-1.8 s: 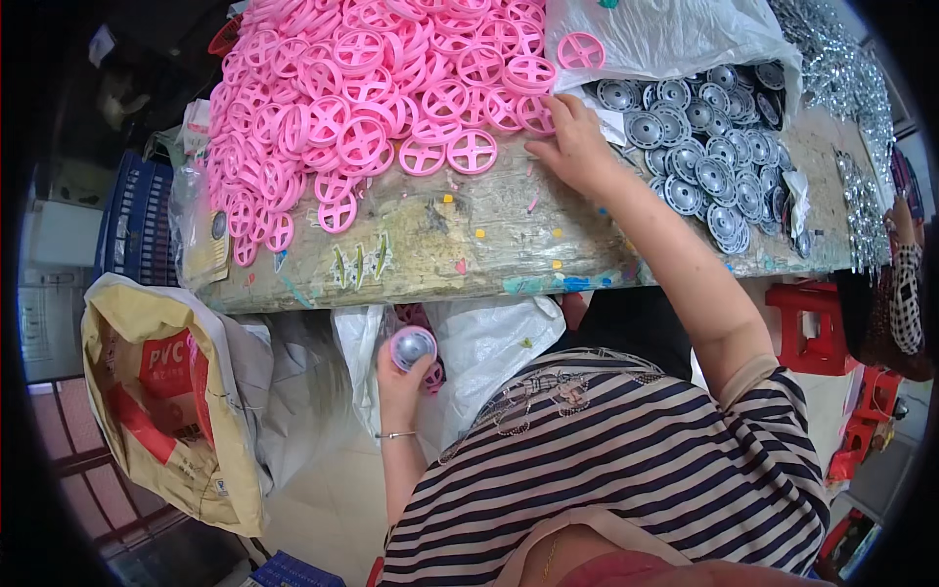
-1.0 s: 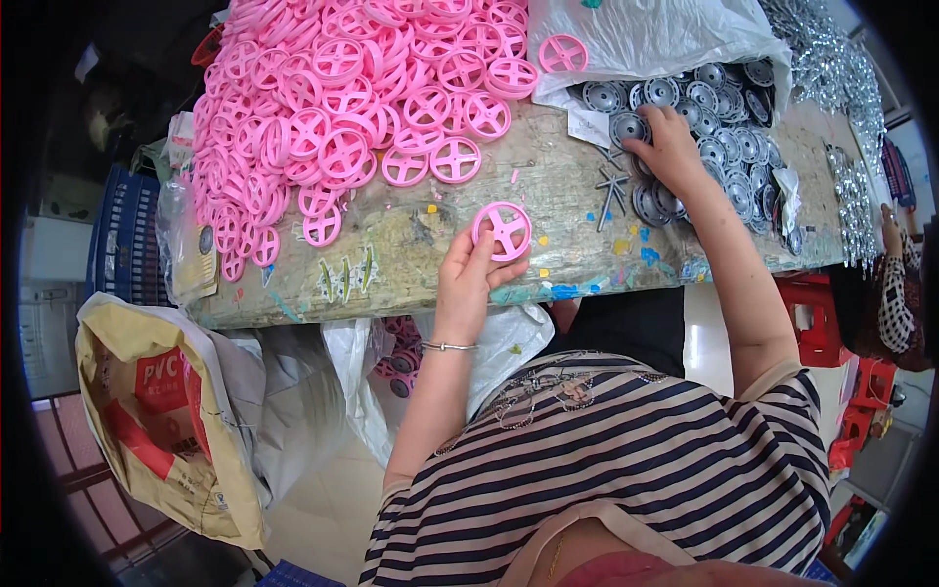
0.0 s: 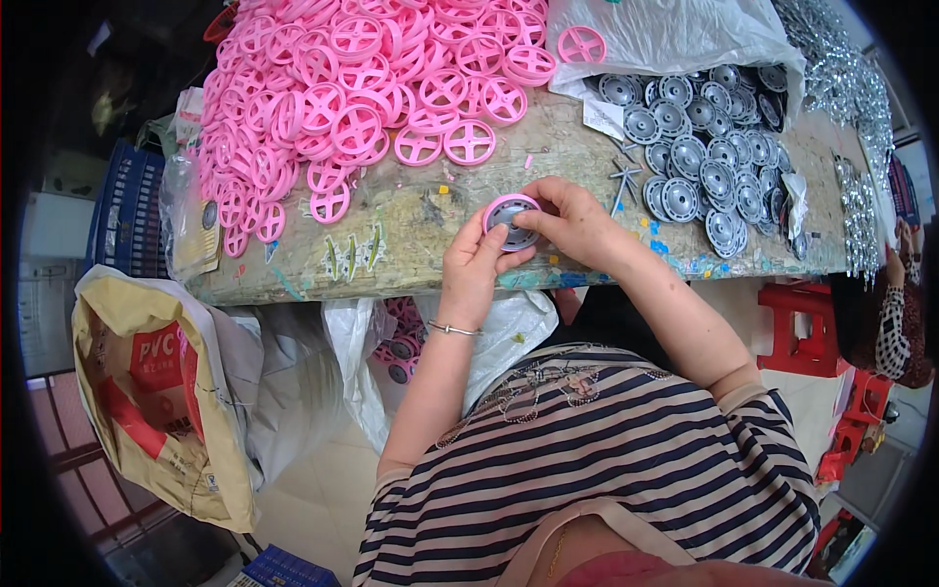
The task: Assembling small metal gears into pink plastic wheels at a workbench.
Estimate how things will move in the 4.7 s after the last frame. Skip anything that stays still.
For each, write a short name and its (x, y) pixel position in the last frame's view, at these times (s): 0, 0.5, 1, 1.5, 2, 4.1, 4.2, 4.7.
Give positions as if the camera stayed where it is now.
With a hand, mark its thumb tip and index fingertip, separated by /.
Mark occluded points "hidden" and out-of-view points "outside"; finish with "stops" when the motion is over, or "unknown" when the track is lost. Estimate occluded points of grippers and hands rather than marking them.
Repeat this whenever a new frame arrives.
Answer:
pink plastic wheel: (511, 222) (512, 205) (499, 236) (421, 309) hidden hidden hidden hidden
pink plastic wheel: (469, 142) (469, 142) (469, 142) (469, 142) (473, 232) (407, 334) (414, 358) hidden
pink plastic wheel: (502, 100) (502, 100) (502, 100) (502, 100) (502, 100) (502, 100) (505, 95) (508, 191)
round metal gear: (512, 225) (509, 208) (497, 240) (426, 311) hidden hidden hidden hidden
round metal gear: (641, 126) (641, 126) (641, 126) (641, 126) (641, 126) (410, 332) hidden hidden
left hand: (503, 227)/(509, 204) (499, 230)/(485, 189) (514, 237)/(503, 205) (414, 304)/(414, 290) (462, 244)/(455, 213) (422, 331)/(388, 304) (418, 363)/(404, 341) (485, 216)/(466, 186)
right hand: (521, 223)/(521, 207) (515, 204)/(509, 188) (506, 238)/(497, 227) (493, 178)/(492, 162) (486, 257)/(490, 242) (507, 144)/(513, 111) (506, 121)/(512, 87) (530, 172)/(521, 176)

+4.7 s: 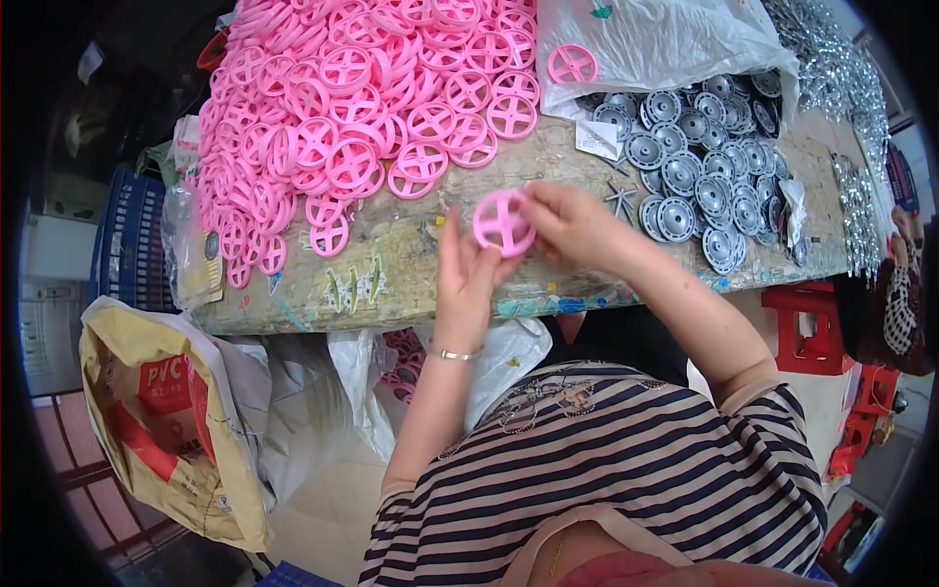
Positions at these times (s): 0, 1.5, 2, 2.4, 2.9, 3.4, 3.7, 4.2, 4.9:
pink plastic wheel: (503, 223) (512, 242) (492, 273) (495, 273) (455, 303) hidden hidden hidden hidden
pink plastic wheel: (464, 132) (464, 132) (464, 132) (464, 132) (464, 132) (476, 130) (506, 249) (510, 234) (509, 245)
round metal gear: hidden (512, 243) (495, 276) (499, 275) (457, 300) hidden hidden hidden hidden
round metal gear: hidden hidden hidden hidden hidden hidden hidden (651, 113) (509, 247)
left hand: (482, 247)/(462, 216) (503, 248)/(505, 219) (469, 268)/(476, 249) (469, 267)/(474, 246) (459, 319)/(434, 288) (419, 355)/(413, 338) (496, 248)/(487, 221) (493, 245)/(501, 222) (501, 252)/(500, 219)
right hand: (525, 200)/(516, 202) (519, 246)/(519, 230) (479, 271)/(476, 247) (487, 270)/(482, 249) (491, 249)/(487, 240) (490, 143)/(489, 129) (533, 224)/(529, 216) (638, 125)/(642, 123) (520, 244)/(515, 227)

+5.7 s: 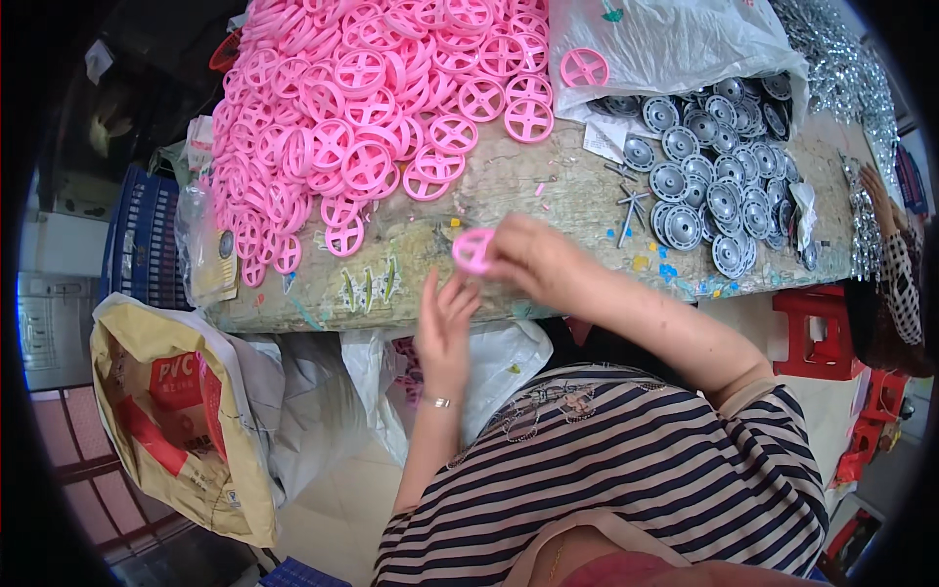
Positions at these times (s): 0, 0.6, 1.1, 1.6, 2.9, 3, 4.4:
pink plastic wheel: (477, 251) (520, 236) (522, 241) (526, 251) hidden hidden hidden
pink plastic wheel: (528, 120) (528, 120) (528, 120) (528, 120) (524, 111) (521, 128) (521, 229)
round metal gear: (640, 154) (634, 154) (544, 209) (530, 244) hidden hidden hidden
left hand: (448, 301)/(442, 273) (501, 238)/(507, 213) (517, 247)/(510, 213) (520, 251)/(516, 217) (419, 364)/(413, 346) (444, 332)/(439, 306) (523, 243)/(515, 207)
right hand: (495, 267)/(499, 255) (630, 162)/(638, 141) (563, 205)/(558, 187) (532, 244)/(528, 228) (540, 136)/(533, 103) (544, 153)/(529, 121) (536, 222)/(530, 191)

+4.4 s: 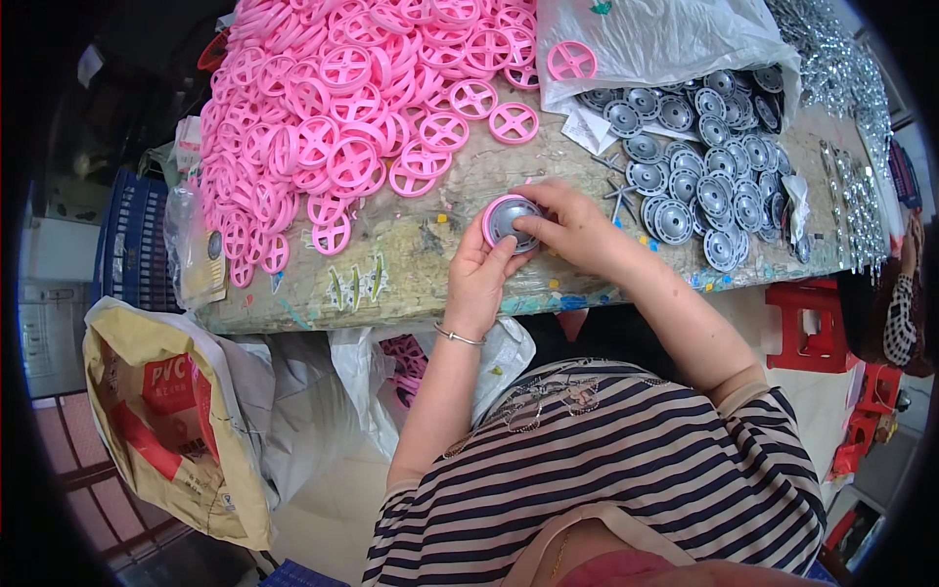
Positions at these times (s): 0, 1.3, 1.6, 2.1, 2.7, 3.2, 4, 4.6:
pink plastic wheel: (514, 123) (516, 129) (506, 231) (505, 227) (514, 233) (488, 274) hidden hidden
pink plastic wheel: (443, 132) (443, 132) (443, 132) (443, 132) (443, 132) (443, 132) (501, 247) (516, 244)
round metal gear: hidden hidden hidden (598, 100) (515, 233) (493, 273) hidden hidden
left hand: (512, 238)/(504, 201) (448, 309)/(446, 285) (488, 231)/(492, 210) (492, 235)/(497, 211) (508, 241)/(504, 208) (465, 273)/(473, 249) (494, 241)/(486, 219) (519, 252)/(522, 241)
right hand: (525, 217)/(519, 185) (523, 159)/(533, 152) (553, 226)/(544, 212) (610, 126)/(602, 105) (525, 229)/(515, 206) (507, 223)/(502, 216) (516, 224)/(520, 214) (680, 75)/(701, 53)

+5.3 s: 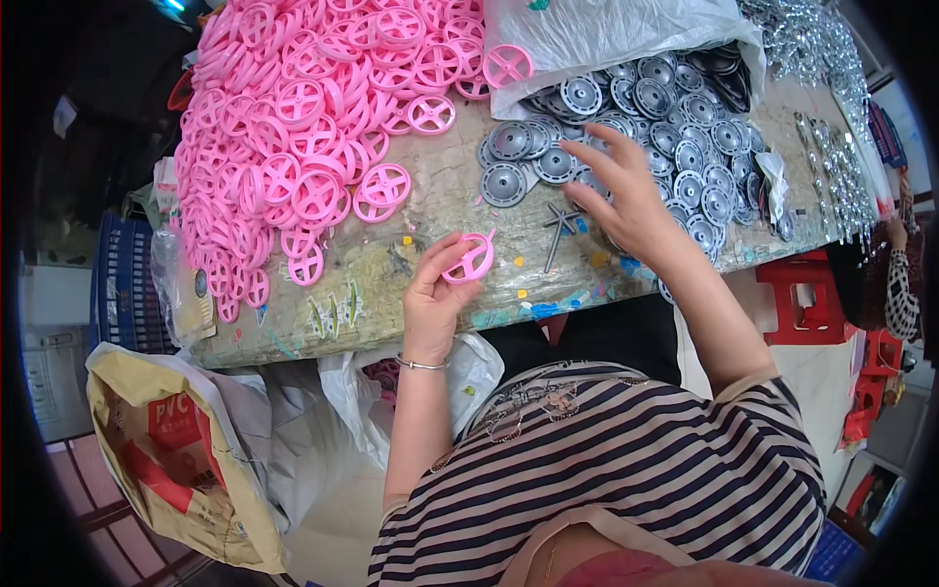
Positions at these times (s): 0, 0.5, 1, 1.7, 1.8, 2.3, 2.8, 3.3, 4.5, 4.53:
pink plastic wheel: (467, 257) (473, 261) (475, 253) (457, 246) (460, 244) (465, 254) (473, 248) (466, 249) (453, 296) (446, 308)
round metal gear: (555, 163) (555, 163) (555, 163) (555, 163) (555, 163) (555, 163) (555, 163) (535, 186) (451, 298) (445, 311)
grey branched plastic sprue: (559, 227) (559, 227) (559, 227) (554, 240) (559, 239) (594, 254) hidden hidden hidden hidden
left hand: (482, 285)/(467, 245) (484, 283)/(472, 249) (492, 281)/(454, 226) (460, 255)/(450, 242) (462, 255)/(454, 242) (469, 266)/(465, 252) (477, 273)/(455, 233) (481, 271)/(451, 235) (431, 296)/(433, 274) (420, 307)/(425, 287)
right hand: (575, 191)/(575, 144) (609, 216)/(629, 157) (591, 186)/(605, 127) (558, 229)/(562, 198) (557, 237)/(563, 205) (556, 246)/(569, 215) (751, 185)/(767, 166) (533, 205)/(536, 165) (463, 261)/(467, 252) (460, 257)/(466, 248)

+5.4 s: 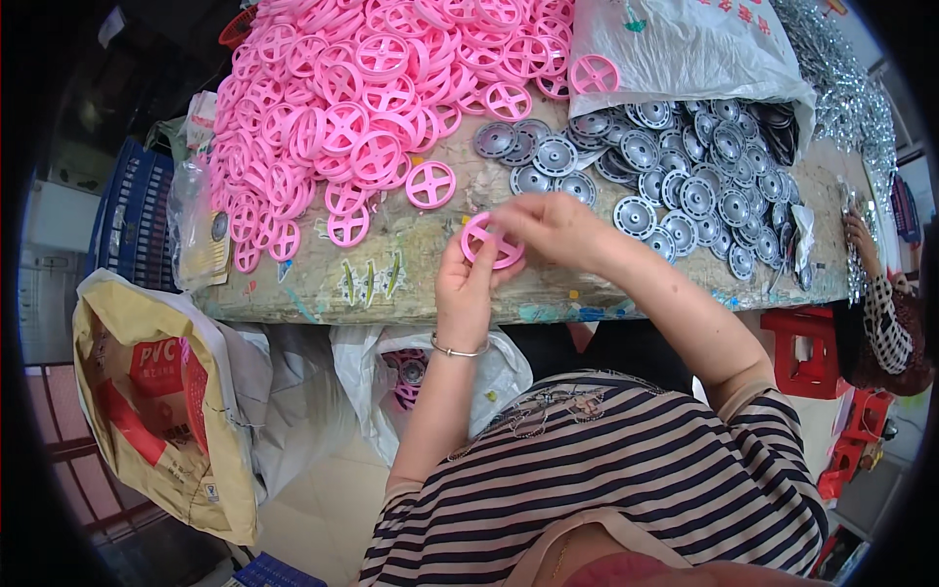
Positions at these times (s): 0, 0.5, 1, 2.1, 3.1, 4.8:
pink plastic wheel: hidden hidden (552, 92) (545, 91) (493, 233) hidden
pink plastic wheel: (506, 101) (506, 101) (506, 101) (506, 101) (506, 101) (502, 247)
round metal gear: (494, 141) (501, 137) (504, 234) hidden hidden hidden
round metal gear: hidden hidden (522, 158) (522, 158) (504, 165) hidden
left hand: (486, 240)/(486, 219) (476, 240)/(489, 220) (489, 244)/(490, 215) (392, 369)/(401, 363) (483, 243)/(489, 225) (487, 250)/(493, 242)
right hand: (498, 217)/(497, 213) (504, 145)/(508, 112) (507, 238)/(499, 207) (543, 107)/(546, 76) (519, 162)/(520, 166) (547, 202)/(532, 161)

